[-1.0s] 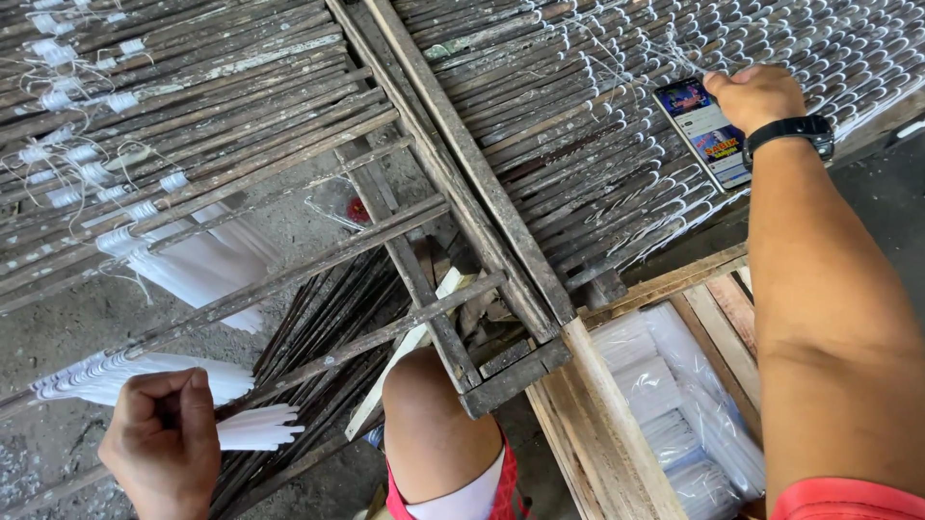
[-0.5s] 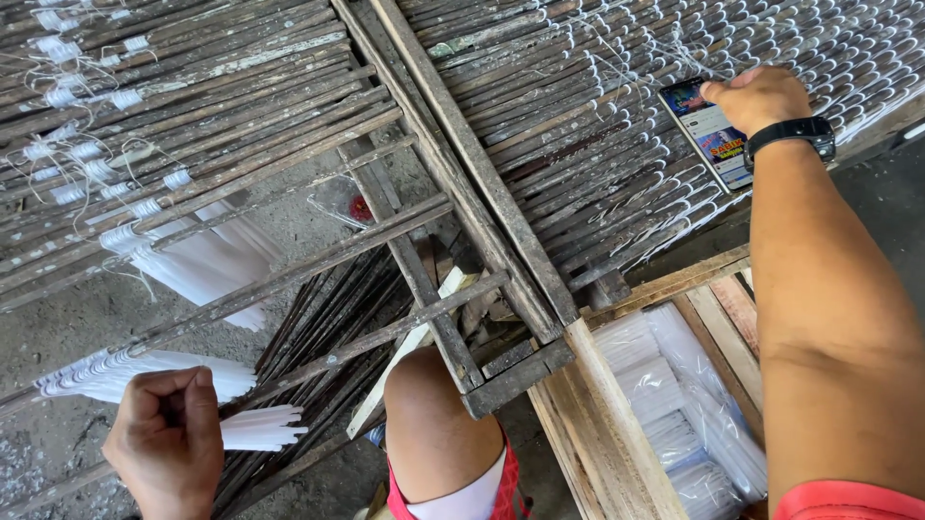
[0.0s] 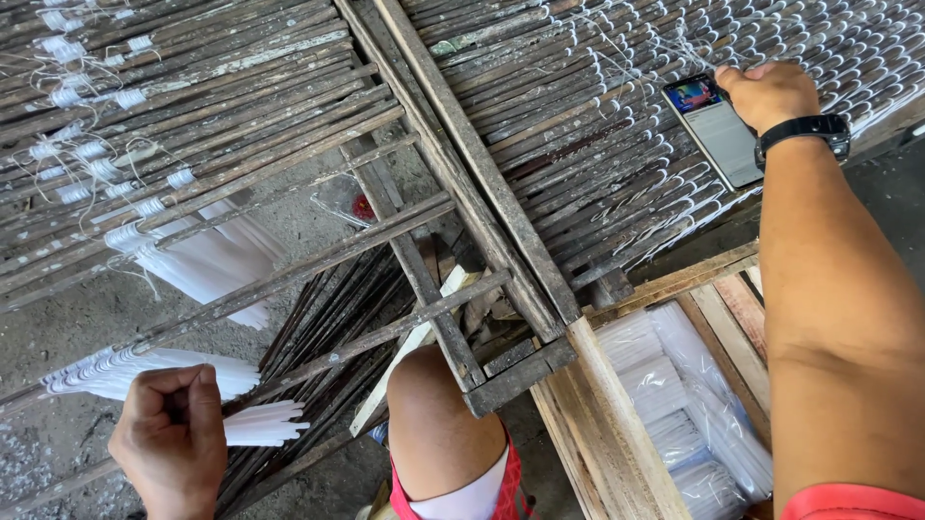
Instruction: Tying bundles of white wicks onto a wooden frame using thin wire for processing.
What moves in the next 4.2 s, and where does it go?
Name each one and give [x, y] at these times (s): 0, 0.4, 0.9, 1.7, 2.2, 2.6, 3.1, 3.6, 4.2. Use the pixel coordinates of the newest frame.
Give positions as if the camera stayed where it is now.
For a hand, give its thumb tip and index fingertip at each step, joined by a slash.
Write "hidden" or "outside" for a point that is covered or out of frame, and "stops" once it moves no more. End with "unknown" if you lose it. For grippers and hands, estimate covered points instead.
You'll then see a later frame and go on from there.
small bundle of white wax-coated wicks: [263, 426] [263, 426] [260, 429] [169, 495] [210, 467] [243, 444] [263, 428] [262, 426] [247, 440]
left hand: [202, 372]/[194, 382] [203, 371]/[195, 381] [205, 373]/[197, 381] [154, 396]/[160, 400] [151, 426]/[149, 425] [205, 400]/[204, 396] [220, 389]/[216, 386] [221, 387]/[216, 385] [202, 399]/[201, 394]
right hand: [718, 67]/[745, 84] [716, 69]/[744, 84] [737, 31]/[765, 35] [200, 510]/[170, 484] [474, 167]/[469, 141] [738, 68]/[758, 76] [712, 77]/[749, 77] [714, 75]/[748, 77] [504, 427]/[471, 388]

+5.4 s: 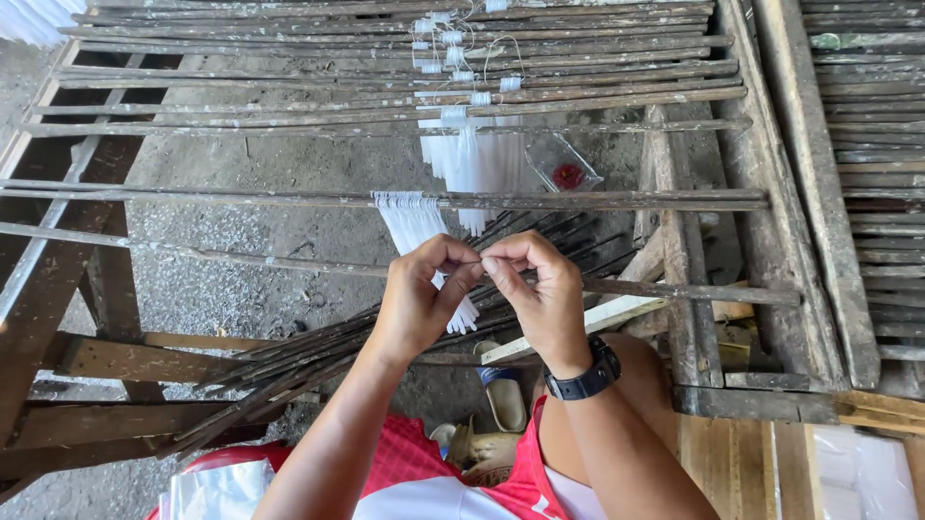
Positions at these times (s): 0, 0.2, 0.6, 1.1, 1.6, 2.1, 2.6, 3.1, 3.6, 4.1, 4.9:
small bundle of white wax-coated wicks: [461, 311] [463, 311] [465, 307] [466, 311] [461, 317] [455, 324] [408, 335] [416, 368] hidden hidden [416, 365]
left hand: [479, 266]/[480, 267] [477, 265]/[479, 269] [476, 266]/[478, 270] [475, 272]/[476, 269] [489, 266]/[489, 267] [444, 285]/[446, 291] [412, 373]/[409, 377] [423, 336]/[430, 339] [441, 320]/[440, 314] [437, 316]/[440, 319] [436, 305]/[443, 323]
right hand: [485, 258]/[483, 258] [486, 256]/[482, 257] [490, 254]/[485, 259] [492, 256]/[489, 259] [501, 251]/[503, 257] [499, 311]/[489, 311] [437, 337]/[424, 342] [442, 337]/[440, 339] [454, 328]/[454, 332] [456, 319]/[457, 320] [454, 315]/[453, 311]

